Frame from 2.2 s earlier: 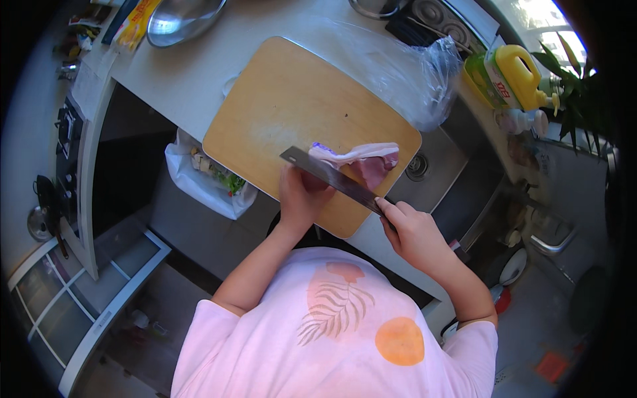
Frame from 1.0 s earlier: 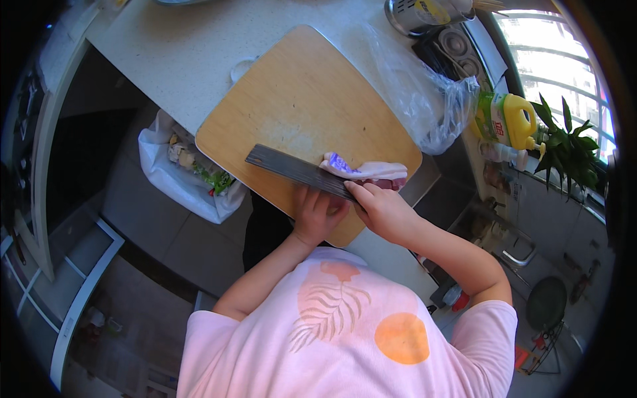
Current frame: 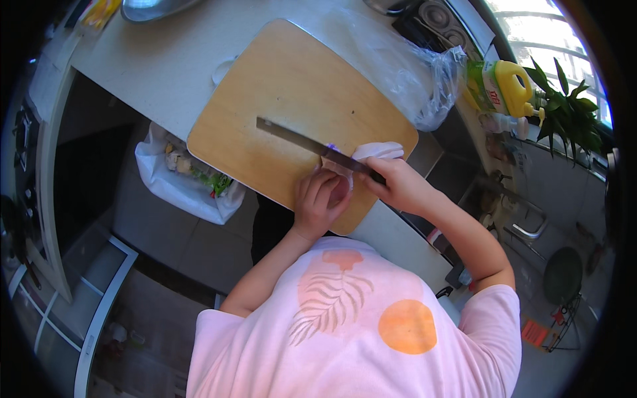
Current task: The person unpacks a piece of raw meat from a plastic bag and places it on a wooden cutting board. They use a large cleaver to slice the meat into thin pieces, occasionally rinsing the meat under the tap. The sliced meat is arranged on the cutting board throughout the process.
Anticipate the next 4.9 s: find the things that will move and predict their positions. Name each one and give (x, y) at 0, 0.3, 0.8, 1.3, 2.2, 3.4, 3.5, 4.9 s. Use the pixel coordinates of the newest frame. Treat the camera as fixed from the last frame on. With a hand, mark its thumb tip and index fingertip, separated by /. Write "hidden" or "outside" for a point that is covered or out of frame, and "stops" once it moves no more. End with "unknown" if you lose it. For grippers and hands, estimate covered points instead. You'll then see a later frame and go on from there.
black-handled cleaver: (317, 148) (318, 168) (316, 177) (311, 169) (328, 173) (289, 158) (299, 144) (371, 167)
large piece of pork with purple-stamped skin: (368, 153) (363, 159) (362, 160) (358, 162) (354, 156) (355, 152) (362, 150) (327, 151)
small chunk of lean pork: (337, 189) (336, 191) (333, 193) (331, 196) (323, 193) (326, 195) (324, 193) (297, 168)
left hand: (346, 195)/(339, 180) (345, 200)/(336, 182) (343, 197)/(340, 179) (338, 192)/(332, 179) (329, 190)/(325, 170) (334, 194)/(331, 180) (332, 196)/(329, 181) (303, 160)/(292, 151)
right hand: (366, 181)/(362, 171) (380, 208)/(372, 186) (373, 201)/(364, 180) (361, 194)/(357, 179) (374, 208)/(377, 201) (342, 179)/(342, 175) (345, 176)/(344, 172) (375, 221)/(369, 217)

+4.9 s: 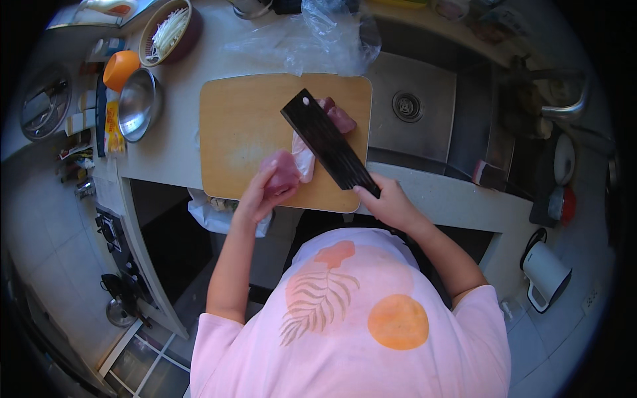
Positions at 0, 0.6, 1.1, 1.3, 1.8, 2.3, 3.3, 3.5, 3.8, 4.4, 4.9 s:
black-handled cleaver: (326, 141) (347, 156) (423, 136) (395, 140) (326, 165) (327, 167) (303, 181) (300, 170) (277, 149) (296, 160) (294, 163)
large piece of pork with purple-stamped skin: (311, 144) (304, 139) (334, 103) (317, 118) (314, 114) (316, 113) (309, 124) stops
small chunk of lean pork: (282, 173) (291, 171) (290, 128) (293, 171) (290, 177) (298, 180) (288, 189) (288, 188) (289, 189) (288, 186) (274, 180)
left hand: (274, 166)/(277, 161) (291, 188)/(293, 163) (290, 137)/(298, 102) (303, 179)/(292, 152) (300, 187)/(286, 168) (299, 191)/(299, 172) (295, 186)/(292, 175) (295, 187)/(292, 176) (297, 188)/(293, 178) (294, 185)/(288, 179) (263, 169)/(263, 165)
right hand: (357, 189)/(357, 186) (367, 204)/(367, 200) (420, 198)/(419, 195) (406, 204)/(405, 198) (349, 210)/(353, 204) (339, 216)/(344, 210) (331, 223)/(337, 219) (327, 207)/(332, 207) (309, 179)/(313, 179) (322, 193)/(324, 197) (320, 193)/(323, 195)

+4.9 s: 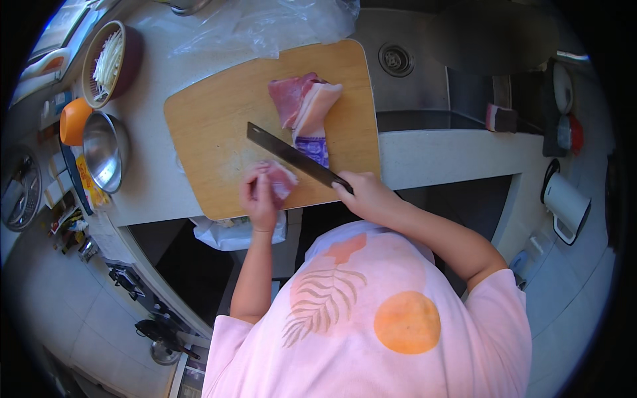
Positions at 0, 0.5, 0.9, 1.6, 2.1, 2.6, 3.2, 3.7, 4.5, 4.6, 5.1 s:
black-handled cleaver: (295, 157) (319, 138) (412, 112) (362, 149) (312, 130) stops
large piece of pork with purple-stamped skin: (307, 112) (307, 112) (306, 109) (258, 113) (267, 140) (406, 36) (268, 39) (233, 22) (253, 43) stops
small chunk of lean pork: (279, 182) (251, 183) stops
clear plastic bag: (294, 22) (294, 22) (294, 22) (294, 22) (294, 22) outside (259, 20) (178, 6) (226, 8) (246, 9) (240, 17)
left hand: (262, 174)/(260, 169) (266, 193)/(242, 167) (318, 122)/(281, 114) (253, 100)/(251, 101) (267, 142)/(258, 130) (277, 2)/outside (234, 29)/outside (122, 46)/(127, 15) outside outside (225, 39)/(207, 9)
right hand: (336, 183)/(338, 184) (375, 185)/(380, 186) (437, 179)/(438, 178) (406, 183)/(399, 164) (331, 148)/(315, 74) (434, 52)/(434, 9) (260, 1)/outside outside outside outside (351, 114)/(347, 84)

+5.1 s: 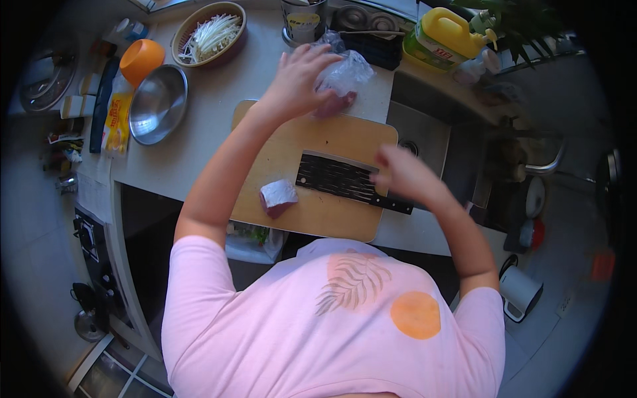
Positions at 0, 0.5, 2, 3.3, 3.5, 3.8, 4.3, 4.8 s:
black-handled cleaver: (341, 179) (322, 164) stops
small chunk of lean pork: (279, 197) (272, 195) (460, 156) (452, 149) (449, 150) (453, 158) (451, 157) (458, 155)
left hand: (324, 87)/(327, 60) (279, 203)/(271, 186) (457, 143)/(459, 144) (451, 147)/(450, 145) (450, 149)/(446, 144) (457, 146)/(453, 141) (444, 141)/(450, 147) (461, 164)/(455, 145)
right hand: (377, 177)/(381, 157) (363, 194)/(359, 182) (518, 152)/(514, 150) (456, 143)/(453, 136) (451, 147)/(452, 140) (460, 147)/(449, 151) (454, 150)/(450, 144) (464, 160)/(465, 147)

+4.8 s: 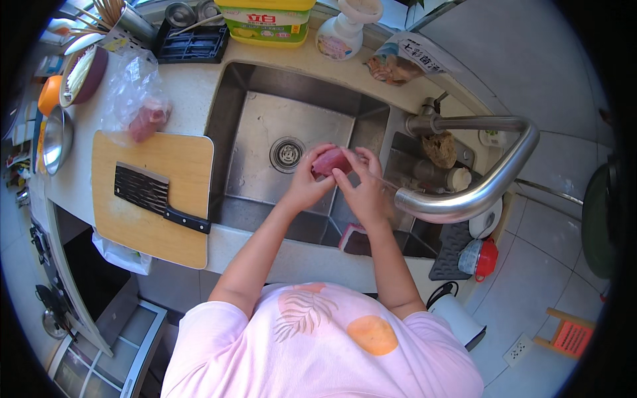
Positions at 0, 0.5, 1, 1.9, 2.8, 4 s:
small chunk of lean pork: (330, 162) (323, 182) (336, 164) (329, 181) (327, 161) (322, 173)
left hand: (337, 175)/(330, 147) (315, 154)/(331, 156) (323, 152)/(335, 157) (319, 155)/(344, 169) (323, 151)/(334, 152) (322, 162)/(330, 164)
right hand: (337, 169)/(342, 149) (328, 161)/(328, 160) (336, 151)/(334, 150) (338, 171)/(329, 158) (332, 158)/(331, 147) (336, 175)/(334, 161)

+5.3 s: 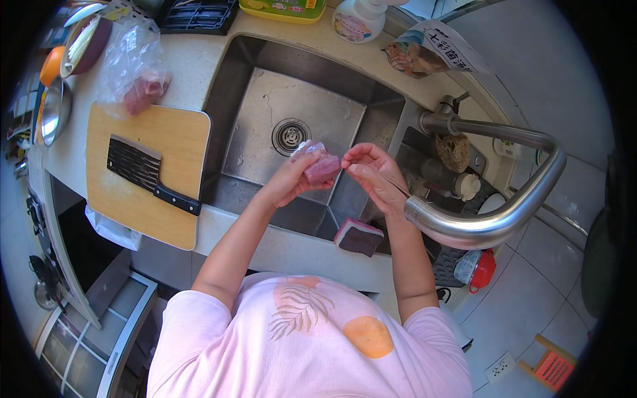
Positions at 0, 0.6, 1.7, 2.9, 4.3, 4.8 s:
small chunk of lean pork: (318, 165) (325, 167) (322, 166) (342, 163) (152, 138) (124, 164)
left hand: (317, 150)/(327, 151) (321, 155)/(333, 154) (319, 156)/(329, 152) (344, 145)/(350, 149) (152, 140)/(149, 125) (130, 179)/(117, 170)
right hand: (351, 166)/(351, 151) (345, 159)/(338, 161) (347, 158)/(347, 157) (372, 173)/(374, 166) (207, 212)/(206, 200) (199, 220)/(204, 189)

